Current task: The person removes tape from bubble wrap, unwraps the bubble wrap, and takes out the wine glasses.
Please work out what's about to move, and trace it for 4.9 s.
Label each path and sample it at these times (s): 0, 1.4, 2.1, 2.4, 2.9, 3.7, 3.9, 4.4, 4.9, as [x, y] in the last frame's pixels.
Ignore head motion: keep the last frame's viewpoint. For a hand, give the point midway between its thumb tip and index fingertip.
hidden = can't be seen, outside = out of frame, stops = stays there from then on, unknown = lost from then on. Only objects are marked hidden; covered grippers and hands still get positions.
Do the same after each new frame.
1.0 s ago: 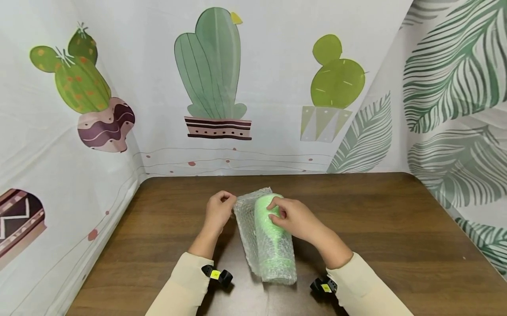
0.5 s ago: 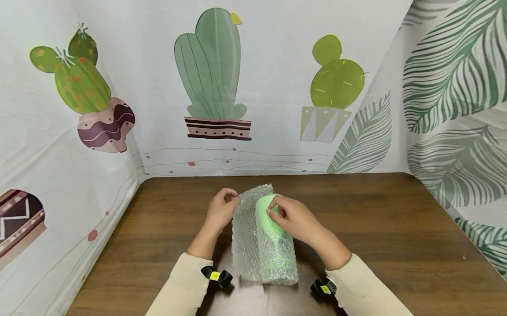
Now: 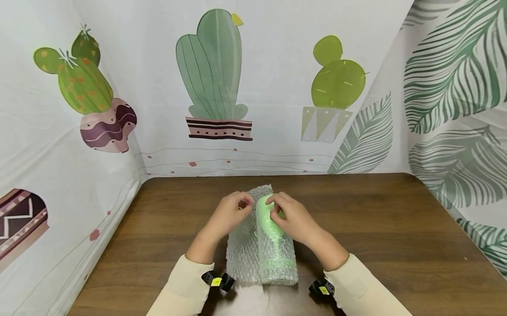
green plastic wine glass: [273, 231] [274, 229] [275, 228] [276, 228] [278, 229] [285, 229] [287, 229] stops
left hand: [254, 205] [257, 207] [258, 210] [257, 211] [255, 210] [251, 212] [251, 214] [252, 221] [251, 226]
right hand: [270, 210] [250, 226] [250, 230] [253, 230] [255, 227] [266, 221] [269, 220] [274, 219] [277, 222]

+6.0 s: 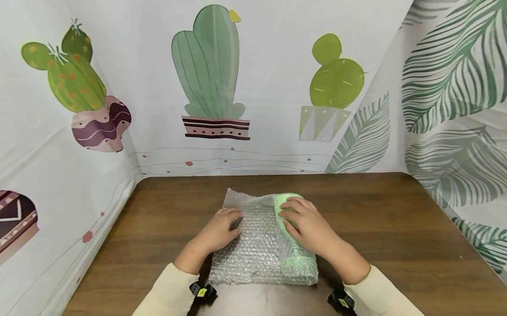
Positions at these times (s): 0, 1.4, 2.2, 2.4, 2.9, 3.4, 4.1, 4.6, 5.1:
clear bubble wrap sheet: [260, 240] [258, 238] [255, 236] [254, 234] [250, 234] stops
left hand: [243, 223] [233, 223] [226, 223] [223, 222] [216, 222] [217, 219] [213, 216] stops

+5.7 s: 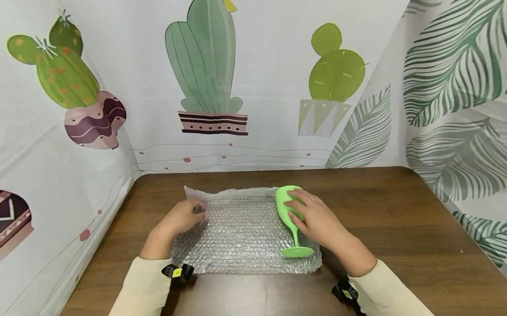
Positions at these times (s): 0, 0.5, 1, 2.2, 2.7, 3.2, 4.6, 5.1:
green plastic wine glass: [292, 220] [295, 220] [298, 220] [304, 220] [304, 220] [306, 220] [313, 216] [314, 213]
right hand: [289, 211] [290, 208] [293, 206] [302, 200] [307, 204] [309, 213] [315, 214] [317, 212]

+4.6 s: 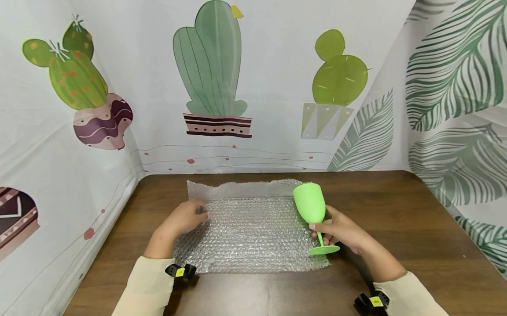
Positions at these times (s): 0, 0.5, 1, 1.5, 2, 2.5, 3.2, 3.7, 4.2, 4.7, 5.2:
green plastic wine glass: [314, 218] [316, 215] [319, 211] [320, 210] [324, 204] [338, 191] [344, 181] stops
right hand: [317, 216] [319, 214] [320, 215] [320, 221] [322, 216] [333, 201] [341, 190] stops

